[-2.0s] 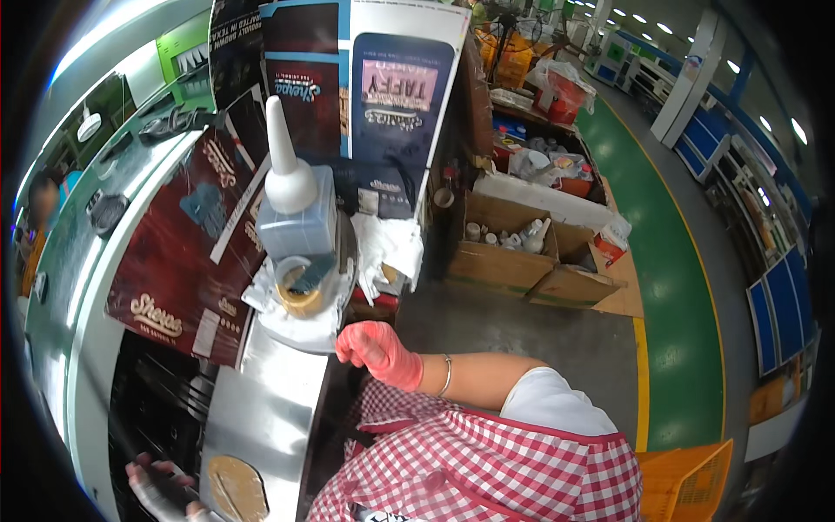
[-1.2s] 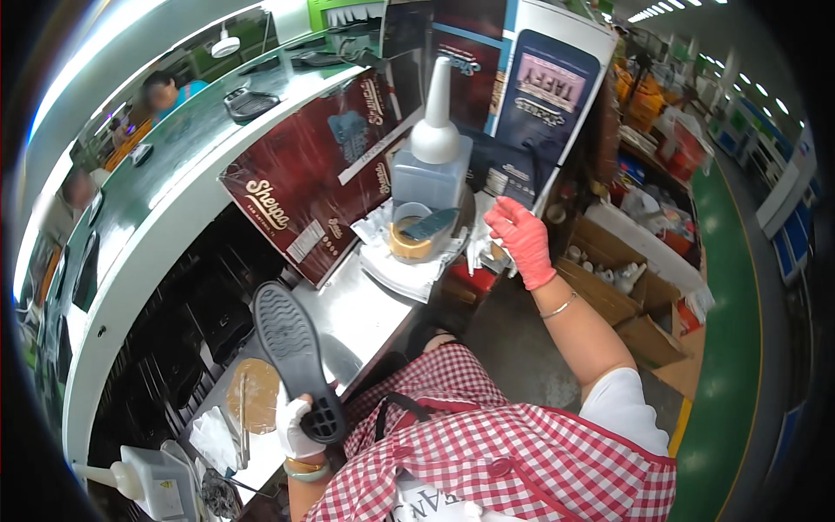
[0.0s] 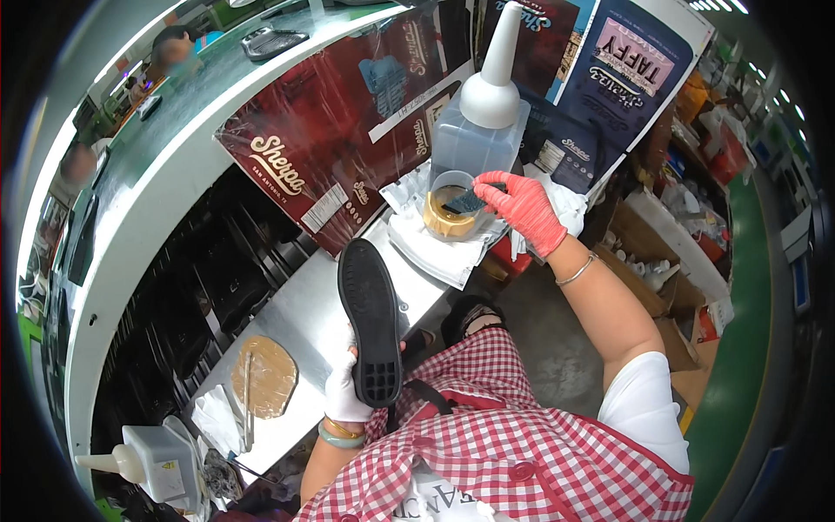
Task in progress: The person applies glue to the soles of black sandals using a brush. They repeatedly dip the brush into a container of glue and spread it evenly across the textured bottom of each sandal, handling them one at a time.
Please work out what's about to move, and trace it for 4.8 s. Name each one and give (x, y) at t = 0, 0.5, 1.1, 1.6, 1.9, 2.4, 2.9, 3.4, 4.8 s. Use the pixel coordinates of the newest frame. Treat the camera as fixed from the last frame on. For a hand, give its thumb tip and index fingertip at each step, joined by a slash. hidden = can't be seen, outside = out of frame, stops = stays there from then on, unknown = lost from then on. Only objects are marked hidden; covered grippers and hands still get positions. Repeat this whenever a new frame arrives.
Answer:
teal glue brush: (467, 201) (473, 201) (401, 299) (401, 323) (401, 345) (406, 368) (397, 375) (378, 385) (475, 198)
black sandal sole: (372, 322) (367, 325) (365, 319) (358, 314) (352, 315) (364, 326) (385, 356) (399, 386) (342, 338)
left hand: (349, 347)/(367, 319) (325, 342)/(361, 319) (306, 348)/(359, 313) (306, 342)/(352, 309) (304, 343)/(344, 304) (307, 341)/(356, 306) (325, 332)/(394, 325) (349, 331)/(421, 342) (287, 367)/(332, 346)
right hand: (480, 189)/(479, 184) (487, 182)/(483, 183) (407, 269)/(400, 272) (399, 299)/(395, 302) (397, 326)/(393, 324) (398, 356)/(390, 348) (382, 367)/(371, 360) (347, 379)/(349, 379) (482, 185)/(478, 183)

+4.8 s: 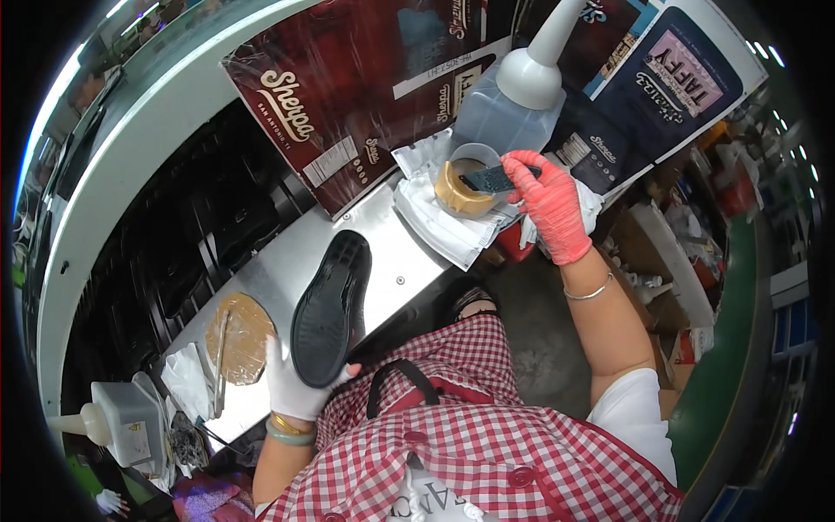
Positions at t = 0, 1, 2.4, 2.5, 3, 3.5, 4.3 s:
teal glue brush: (496, 177) (404, 287) (407, 304) (404, 312) (393, 345) (349, 356) (312, 327)
black sandal sole: (331, 307) (358, 256) (371, 275) (370, 276) (376, 280) (378, 303) (340, 326)
left hand: (268, 334)/(319, 314) (324, 326)/(372, 284) (329, 330)/(383, 297) (325, 327)/(379, 296) (310, 319)/(370, 295) (301, 316)/(356, 302) (287, 300)/(324, 319)
right hand: (510, 165)/(505, 162) (438, 265)/(416, 257) (430, 278)/(416, 281) (425, 288)/(411, 290) (408, 324)/(397, 320) (354, 334)/(348, 336) (314, 303)/(315, 309)

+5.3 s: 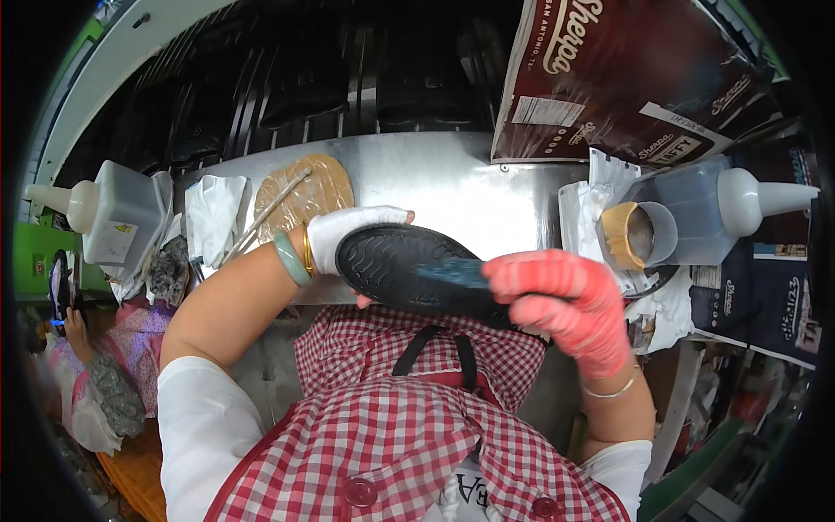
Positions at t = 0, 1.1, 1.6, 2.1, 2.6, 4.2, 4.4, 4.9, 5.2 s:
teal glue brush: (467, 274) (728, 328) (682, 307) (662, 258) (660, 252) (541, 291) (509, 284) (478, 316) (457, 337)
black sandal sole: (431, 273) outside outside outside hidden hidden hidden hidden hidden
black sandal sole: hidden hidden outside (158, 86) (422, 232) (443, 253) (442, 254) (436, 240) (426, 235)
right hand: (514, 318)/(507, 286) (725, 376)/(741, 345) (702, 333)/(703, 314) (682, 259)/(673, 252) (680, 252)/(670, 243) (598, 280)/(575, 269) (557, 269)/(532, 258) (521, 302)/(499, 291) (494, 324)/(477, 313)

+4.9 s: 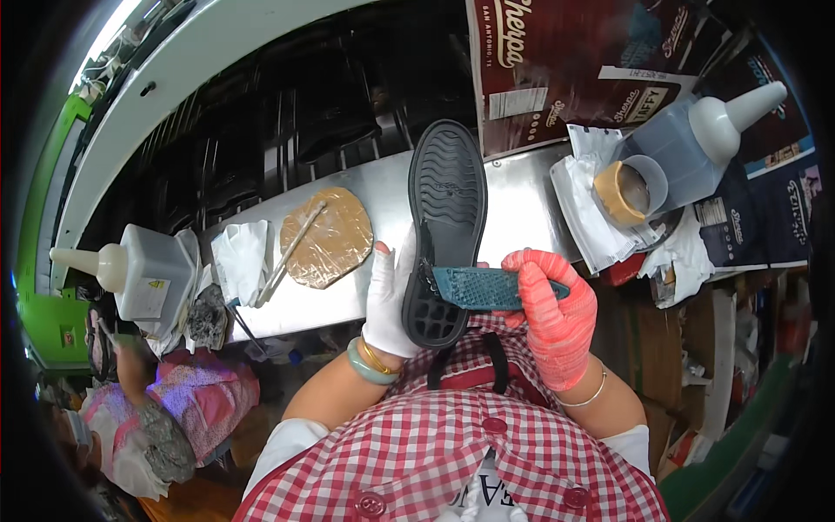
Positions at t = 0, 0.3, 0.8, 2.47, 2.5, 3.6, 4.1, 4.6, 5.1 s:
teal glue brush: (493, 288) (479, 310) (454, 330) (648, 185) (655, 183) (522, 256) (494, 253) (536, 199) (508, 258)
black sandal sole: (445, 235) (435, 231) (446, 268) (327, 215) (340, 235) (428, 220) (439, 221) (450, 239) (444, 234)
left hand: (368, 239)/(437, 213) (361, 237)/(434, 213) (377, 241)/(454, 237) (310, 254)/(353, 217) (300, 258)/(342, 221) (372, 257)/(439, 231) (395, 289)/(464, 240) (407, 324)/(473, 265) (398, 306)/(466, 257)
right hand: (527, 266)/(507, 263) (508, 290)/(492, 286) (475, 307)/(460, 301) (695, 183)/(672, 178) (698, 173)/(680, 169) (574, 230)/(545, 226) (540, 236)/(514, 224) (581, 184)/(556, 172) (545, 233)/(520, 229)

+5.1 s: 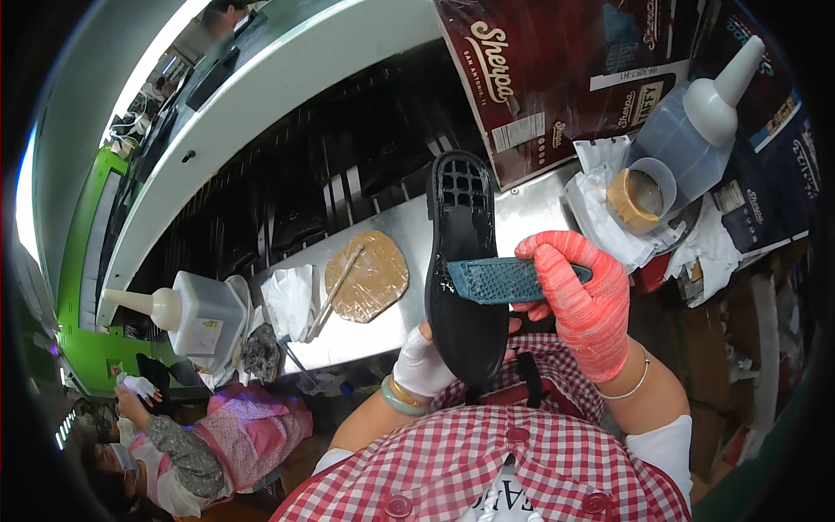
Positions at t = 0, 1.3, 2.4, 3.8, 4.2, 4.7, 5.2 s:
teal glue brush: (511, 279) (426, 346) (443, 299) (594, 219) (676, 212) (688, 215) (681, 199)
black sandal sole: (463, 265) (449, 309) (437, 313) (430, 301) outside stops
black sandal sole: hidden hidden hidden (198, 42) (198, 42) (247, 57) (292, 211)
left hand: (424, 330)/(486, 282) (403, 290)/(455, 292) (405, 280)/(426, 294) (353, 326)/(433, 297) outside (246, 55)/(242, 65) (351, 317)/(308, 216)
right hand: (540, 252)/(521, 252) (436, 321)/(432, 322) (442, 275)/(443, 285) (660, 301)/(635, 239) (698, 276)/(692, 224) (691, 262)/(699, 221) (704, 196)/(696, 189)

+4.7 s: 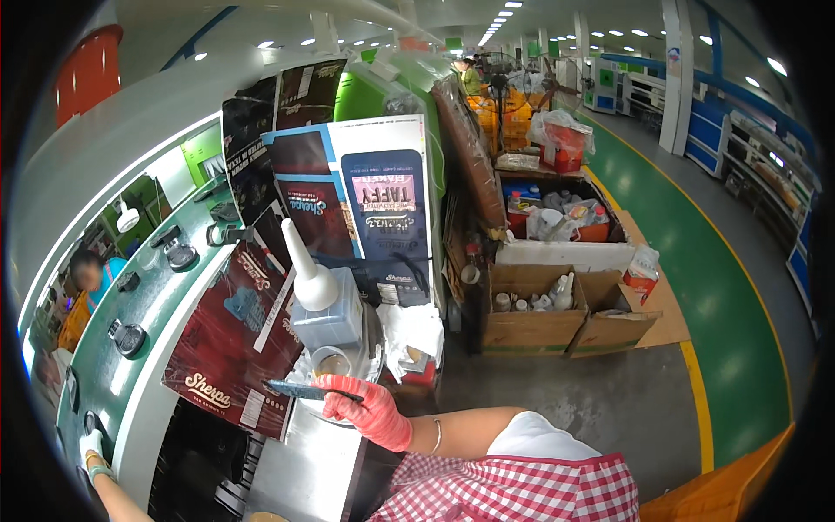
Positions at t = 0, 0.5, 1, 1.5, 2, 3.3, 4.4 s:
teal glue brush: (308, 391) (335, 361) (342, 358) (338, 390) (290, 478) outside (320, 500)
black sandal sole: (93, 428) (197, 517) (283, 498) (289, 489) (284, 489) (301, 510) outside
left hand: (90, 426)/(92, 435) outside/(206, 516) (276, 515)/(288, 496) (271, 515)/(291, 486) outside/(286, 489) outside/(303, 493) (276, 519)/(326, 508)
right hand: (332, 403)/(318, 384) (338, 347)/(338, 345) (337, 342)/(341, 342) (342, 362)/(340, 370) (284, 458)/(284, 462) (286, 514)/(294, 518) (307, 479)/(314, 482)

